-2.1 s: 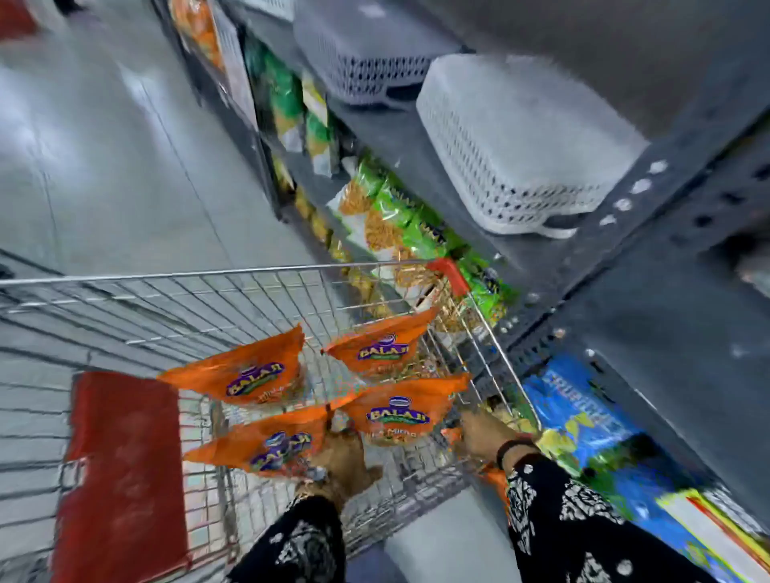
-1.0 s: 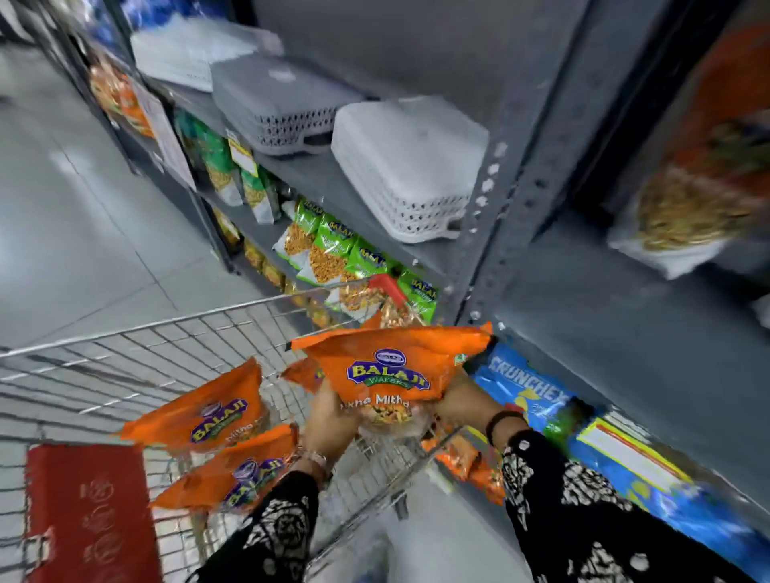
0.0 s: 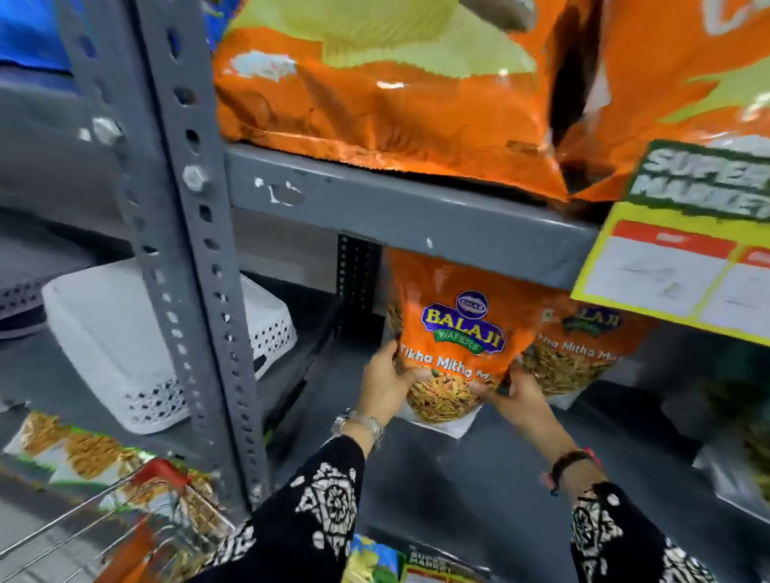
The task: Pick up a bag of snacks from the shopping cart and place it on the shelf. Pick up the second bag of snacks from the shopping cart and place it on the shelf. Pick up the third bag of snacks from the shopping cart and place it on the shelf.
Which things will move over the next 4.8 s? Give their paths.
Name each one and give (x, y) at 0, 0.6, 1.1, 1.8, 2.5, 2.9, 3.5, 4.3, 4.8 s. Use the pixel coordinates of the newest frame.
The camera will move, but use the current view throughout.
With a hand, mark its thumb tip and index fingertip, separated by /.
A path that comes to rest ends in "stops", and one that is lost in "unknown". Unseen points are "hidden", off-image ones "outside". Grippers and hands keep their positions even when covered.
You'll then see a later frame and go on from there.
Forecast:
orange Balaji snack bag: (457, 340) (465, 325) (438, 322) stops
orange Balaji snack bag: (261, 394) (261, 394) (261, 394) outside outside (318, 560) (696, 414) outside outside
left hand: (431, 372)/(419, 347) (422, 393)/(405, 351) (280, 541)/(253, 504) outside outside (302, 564)/(278, 535) (601, 423)/(563, 407) (457, 512)/(443, 466) outside
right hand: (465, 384)/(477, 355) (446, 403)/(470, 359) (375, 502)/(378, 472) outside/(153, 581) outside/(173, 578) (351, 547)/(366, 514) (636, 436)/(649, 416) (543, 511)/(556, 471) outside

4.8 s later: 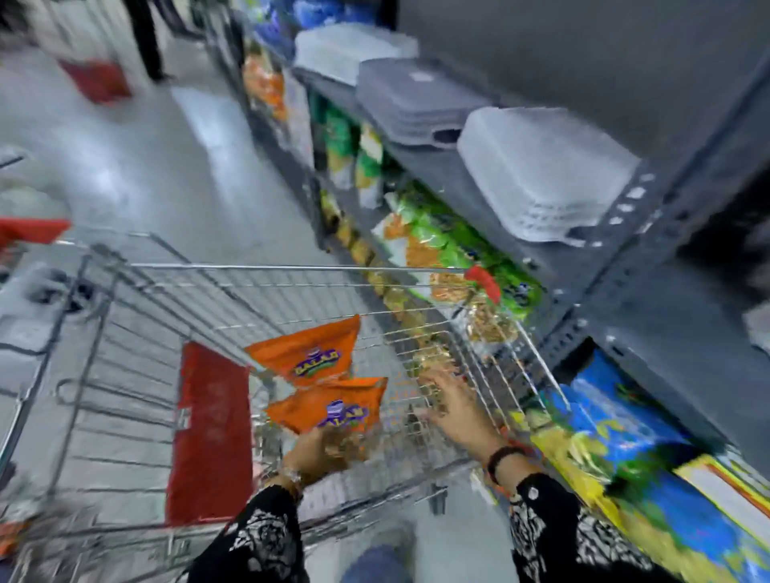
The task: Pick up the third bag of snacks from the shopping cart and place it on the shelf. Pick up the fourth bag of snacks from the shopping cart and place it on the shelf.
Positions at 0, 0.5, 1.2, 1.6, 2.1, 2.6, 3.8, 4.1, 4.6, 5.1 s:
orange Balaji snack bag: (333, 412) (323, 404) (490, 316) outside outside outside stops
orange Balaji snack bag: (310, 355) (310, 355) (310, 355) (310, 355) (310, 355) (310, 355) (319, 350) (380, 321) (720, 367) outside
left hand: (346, 462)/(336, 435) (318, 436)/(304, 409) (480, 349)/(449, 293) outside outside (613, 391)/(600, 342) (314, 378)/(303, 365) (363, 349)/(354, 324) (677, 419)/(685, 381) outside
right hand: (411, 413)/(414, 376) (357, 428)/(363, 412) (506, 370)/(513, 331) outside outside (707, 437)/(723, 400) (346, 367)/(347, 361) (396, 349)/(401, 336) outside outside

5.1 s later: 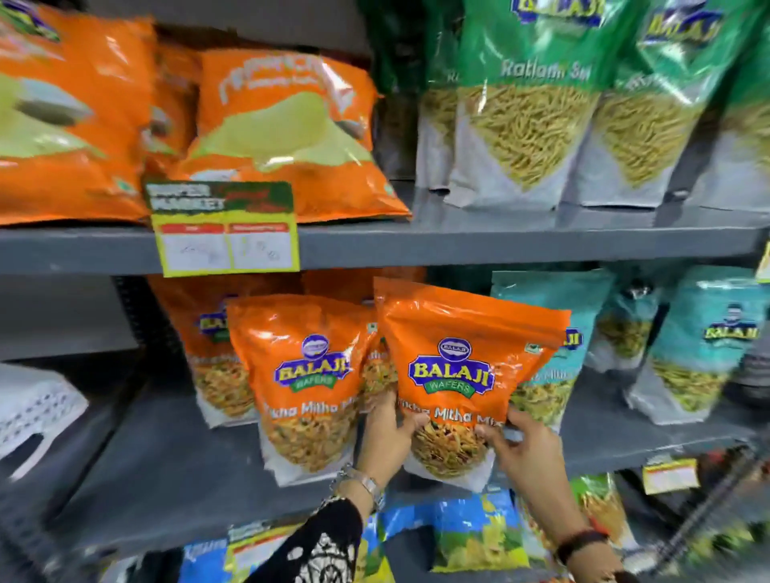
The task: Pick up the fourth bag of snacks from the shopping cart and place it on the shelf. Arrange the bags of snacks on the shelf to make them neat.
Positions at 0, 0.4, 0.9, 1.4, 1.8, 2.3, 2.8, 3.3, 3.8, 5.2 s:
orange Balaji snack bag: (211, 346) (211, 346) (211, 346) (211, 346) (243, 322) (210, 323) (253, 337) stops
orange Balaji snack bag: (307, 382) (307, 382) (307, 382) (307, 382) (307, 382) (307, 382) (307, 382) (320, 365) (191, 367) (183, 368)
orange Balaji snack bag: (455, 379) (484, 382) (521, 394) stops
left hand: (429, 412)/(418, 382) (449, 381)/(438, 352) (395, 396)/(396, 372) (188, 387)/(172, 373) (229, 365)/(210, 343) (195, 364)/(179, 345) (223, 400)/(213, 375) (302, 434)/(278, 395) (180, 440)/(162, 407) (360, 377)/(337, 355)
right hand: (476, 423)/(481, 407) (487, 402)/(498, 388) (454, 425)/(462, 410) (221, 389)/(248, 365) (265, 351)/(293, 347) (224, 376)/(258, 352) (236, 454)/(233, 428) (326, 443)/(345, 399) (214, 448)/(242, 405) (374, 355)/(403, 349)

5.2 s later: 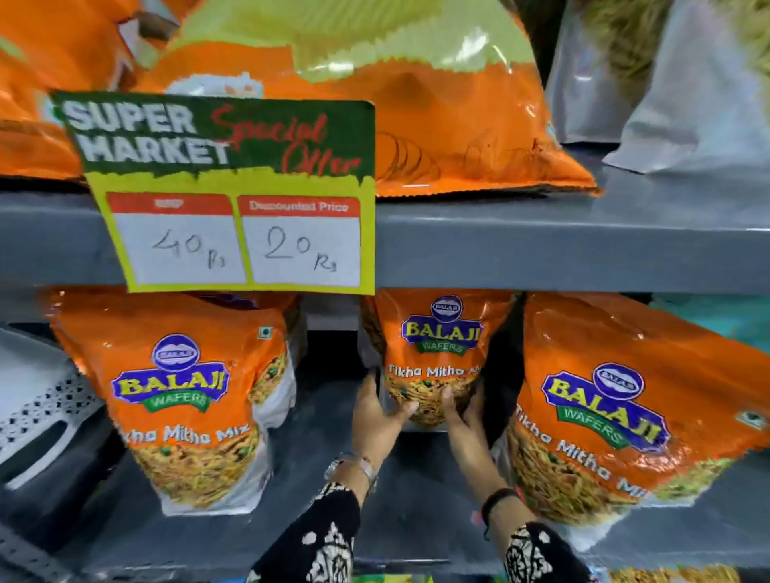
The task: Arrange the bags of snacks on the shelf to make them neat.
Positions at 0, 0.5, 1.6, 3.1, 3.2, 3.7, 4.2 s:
orange Balaji snack bag: (436, 349) (401, 346) (402, 270) stops
orange Balaji snack bag: (608, 415) (608, 415) (545, 387) (403, 382) (405, 382) (421, 386) (421, 386)
left hand: (417, 404)/(388, 368) (384, 389)/(367, 363) (531, 466)/(502, 401) (374, 490)/(348, 427) (376, 491)/(350, 427) (222, 507)/(145, 474) (228, 495)/(160, 439)
right hand: (441, 387)/(472, 368) (407, 395)/(438, 362) (548, 496)/(598, 440) (415, 496)/(433, 435) (414, 497)/(435, 432) (266, 434)/(286, 383) (275, 312)/(274, 301)

